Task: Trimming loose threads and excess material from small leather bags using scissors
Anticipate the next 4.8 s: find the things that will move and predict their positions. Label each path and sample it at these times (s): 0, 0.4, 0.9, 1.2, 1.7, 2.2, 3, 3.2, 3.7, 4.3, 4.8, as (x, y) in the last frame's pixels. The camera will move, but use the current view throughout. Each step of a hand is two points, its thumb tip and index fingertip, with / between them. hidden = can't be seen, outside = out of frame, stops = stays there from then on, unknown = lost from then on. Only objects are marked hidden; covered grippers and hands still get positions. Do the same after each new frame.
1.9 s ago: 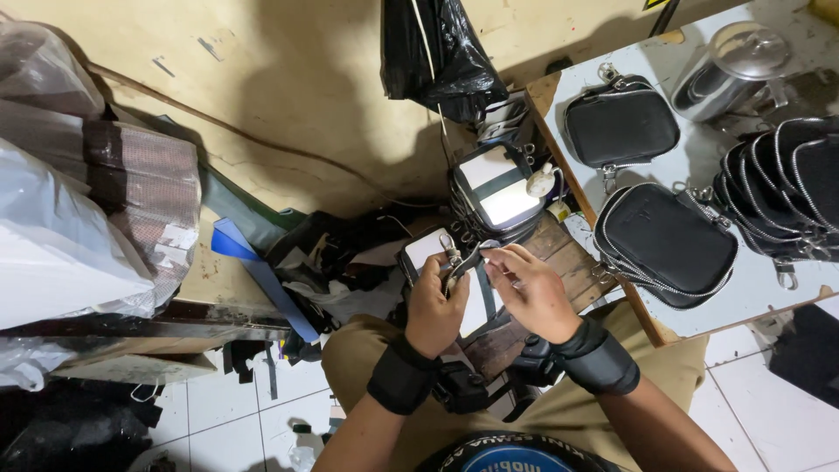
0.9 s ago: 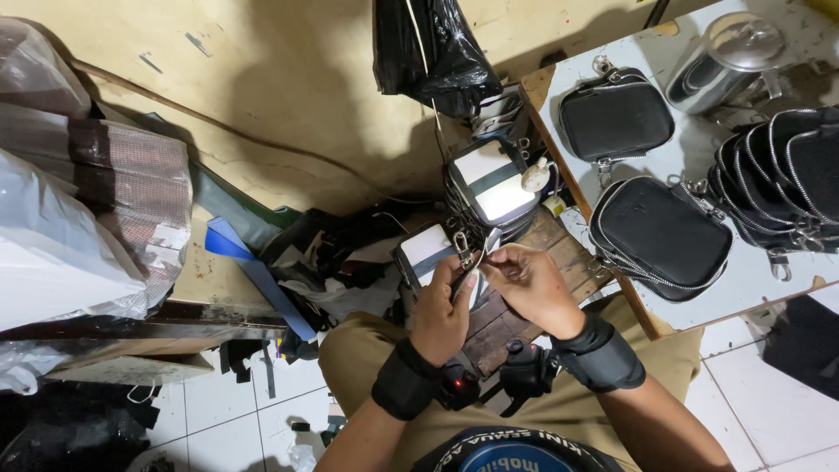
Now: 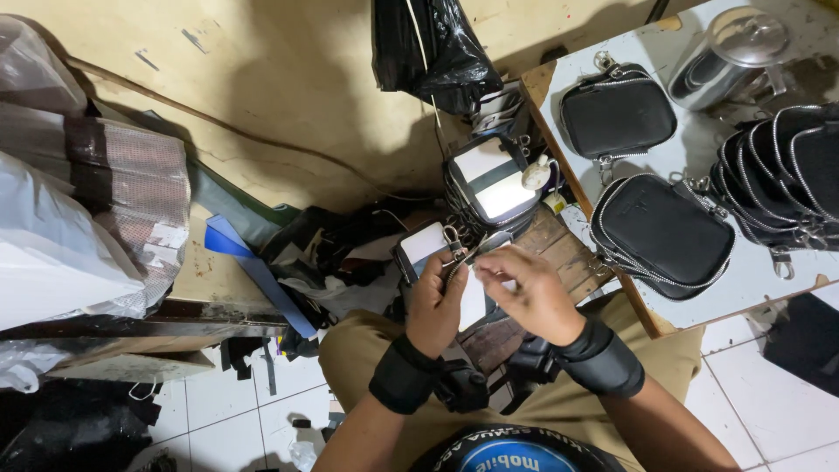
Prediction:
black zip pouch with white banded panel: (477, 285) (473, 294) (474, 293) (481, 291) (479, 277) (480, 277) (482, 275) (481, 276) (472, 273) (493, 290) (493, 300)
left hand: (462, 269)/(464, 265) (461, 265)/(465, 263) (452, 262)/(463, 259) (461, 267)/(465, 258) (462, 264)/(461, 252) (471, 272)/(467, 258) (469, 271)/(469, 254) (469, 270)/(468, 255) (497, 276)/(471, 246) (477, 277)/(465, 245) (476, 273)/(478, 260)
right hand: (482, 277)/(474, 263) (479, 274)/(474, 272) (487, 274)/(486, 274) (499, 261)/(497, 259) (495, 271)/(496, 260) (498, 278)/(488, 269) (500, 274)/(491, 264) (505, 274)/(490, 261) (476, 306)/(478, 265) (510, 262)/(506, 248) (504, 263)/(499, 250)

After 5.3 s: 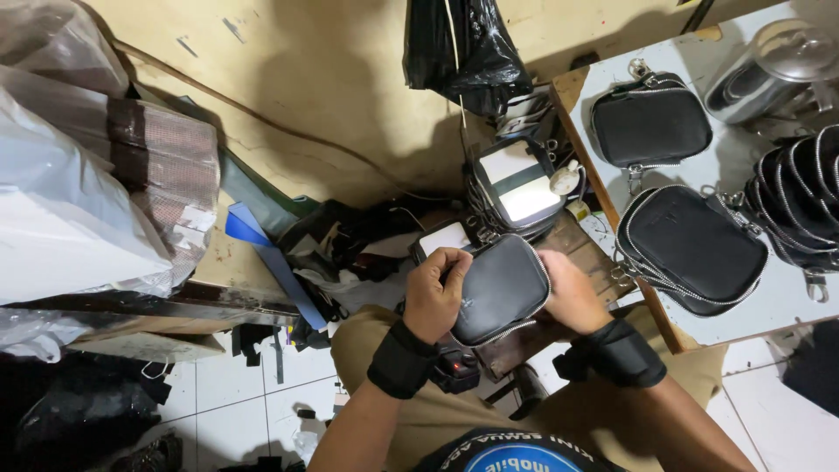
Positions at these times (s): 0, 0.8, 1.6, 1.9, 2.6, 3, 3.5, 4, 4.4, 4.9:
black zip pouch with white banded panel: (497, 290) (462, 290) (447, 284) (460, 287) (466, 291) (466, 289) (427, 248) (423, 259) (412, 264) (434, 264)
orange-handled scissors: hidden (531, 291) (535, 284) (521, 289) (519, 290) (526, 288) (543, 270) (539, 270) (532, 282) (532, 282)
left hand: (468, 259)/(472, 262) (448, 251)/(450, 257) (438, 243)/(438, 245) (445, 246)/(446, 249) (449, 252)/(451, 250) (446, 250)/(448, 252) (411, 240)/(392, 224) (438, 255)/(437, 224) (462, 240)/(463, 237) (471, 258)/(439, 237)
right hand: (530, 283)/(530, 255) (528, 294)/(523, 268) (552, 310)/(543, 263) (541, 318)/(530, 265) (533, 315)/(525, 265) (535, 310)/(533, 265) (551, 295)/(550, 257) (547, 295)/(548, 258) (541, 299)/(543, 270) (543, 302)/(541, 270)

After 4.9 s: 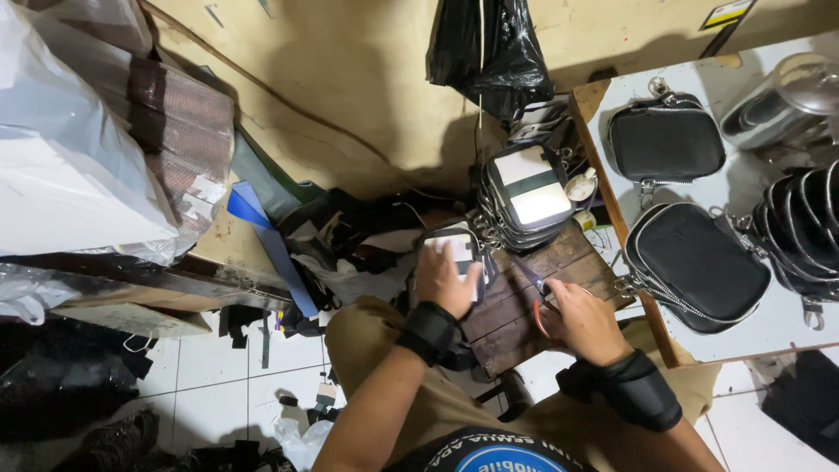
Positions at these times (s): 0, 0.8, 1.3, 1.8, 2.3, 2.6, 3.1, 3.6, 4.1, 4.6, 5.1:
black zip pouch with white banded panel: (450, 262) (460, 265) (462, 259) (480, 261) (601, 292) stops
orange-handled scissors: (541, 291) (536, 294) (536, 293) (535, 296) (605, 317) stops
black zip pouch with white banded panel: (700, 261) (700, 261) (700, 261) (700, 261) (700, 261) (700, 261) (683, 275) (705, 240) (575, 306) (544, 296) (522, 281)
left hand: (478, 264)/(448, 240) (430, 271)/(423, 277) (431, 275)/(424, 279) (444, 275)/(419, 262) (485, 279)/(469, 271) (504, 288)/(489, 277) (503, 296)/(487, 285) (493, 300)/(484, 289) (543, 327)/(535, 305) (527, 305)/(521, 295) (494, 286)/(500, 288)
right hand: (546, 314)/(547, 282) (542, 326)/(540, 285) (541, 324)/(539, 286) (540, 319)/(533, 283) (567, 287)/(575, 263) (633, 259)/(658, 252) (627, 260)/(637, 263) (751, 251)/(765, 254) (647, 283)/(637, 282) (593, 265)/(587, 265) (519, 291)/(522, 282)

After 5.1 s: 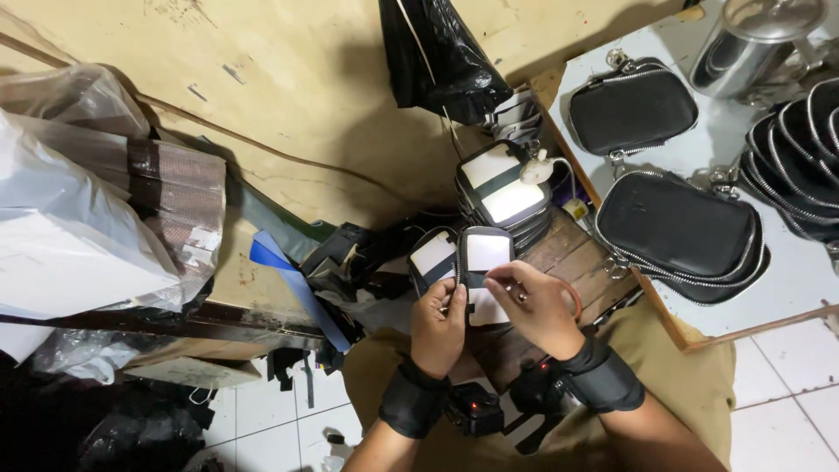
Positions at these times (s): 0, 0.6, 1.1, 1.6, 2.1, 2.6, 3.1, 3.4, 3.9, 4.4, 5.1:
black zip pouch with white banded panel: (486, 275) (481, 279) (479, 282) (483, 284) (476, 279) (474, 280) (474, 282) (477, 285) (476, 285) (481, 288) (486, 294)
left hand: (460, 286)/(470, 287) (466, 292)/(472, 289) (466, 293)/(472, 287) (465, 294)/(470, 287) (469, 295)/(474, 283) (471, 295)/(476, 287) (465, 294)/(469, 287) (463, 293)/(467, 288) (463, 292)/(468, 286) (459, 291)/(464, 286) (435, 286)/(435, 274)
right hand: (485, 286)/(488, 276) (477, 284)/(475, 281) (479, 282)/(474, 278) (480, 284)/(476, 280) (479, 285)/(479, 282) (477, 284)/(477, 279) (475, 285)/(475, 282) (475, 285)/(474, 280) (477, 284)/(474, 278) (476, 282)/(476, 276) (505, 260)/(514, 252)

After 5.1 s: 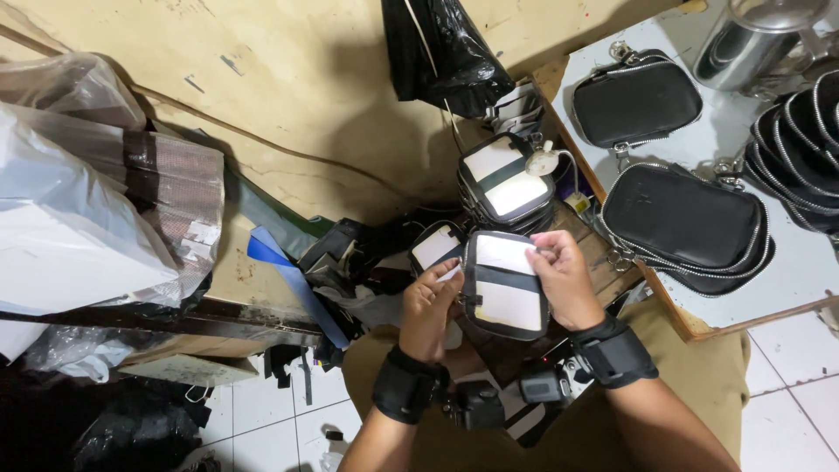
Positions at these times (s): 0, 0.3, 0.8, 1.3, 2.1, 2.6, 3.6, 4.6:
black zip pouch with white banded panel: (506, 283) (508, 271) (500, 305) (504, 306) (499, 296) stops
left hand: (457, 272)/(456, 261) (482, 291)/(477, 290) (478, 289)/(482, 286) (481, 289)/(485, 285) stops
right hand: (526, 251)/(535, 244) (540, 242)/(554, 239) (490, 275)/(484, 264) (507, 262)/(496, 256) (509, 274)/(502, 265) (504, 272)/(500, 266) (507, 286)/(497, 284) (502, 284)/(498, 276)

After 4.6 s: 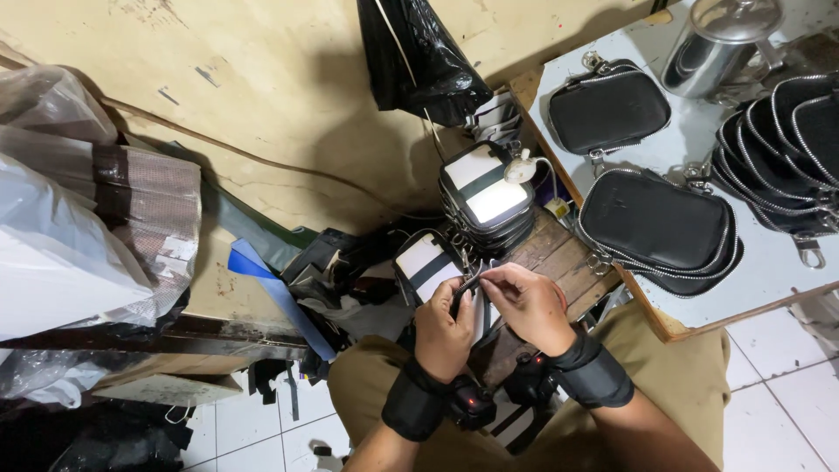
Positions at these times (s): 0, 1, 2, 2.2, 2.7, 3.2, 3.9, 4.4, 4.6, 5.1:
orange-handled scissors: (556, 291) (556, 291) (556, 291) (556, 291) (556, 291) (556, 291) (556, 291) (556, 291) (556, 291) (511, 292)
black zip pouch with white banded panel: (480, 304) (477, 303) (478, 302) (477, 302) (478, 301) (479, 303) (471, 293) (477, 296) (479, 297) (450, 288)
left hand: (468, 292)/(470, 285) (465, 291)/(468, 284) (472, 292)/(473, 283) (469, 289)/(470, 281) (469, 290)/(470, 283) (464, 290)/(465, 281) (428, 282)/(419, 255) (445, 283)/(441, 277) (451, 281)/(443, 273) (421, 264)/(420, 276)
right hand: (487, 289)/(483, 282) (490, 288)/(488, 282) (487, 286)/(487, 280) (490, 283)/(488, 280) (489, 285)/(487, 281) (489, 286)/(488, 271) (489, 274)/(501, 254) (504, 264)/(503, 243) (505, 264)/(502, 243) (509, 294)/(511, 271)

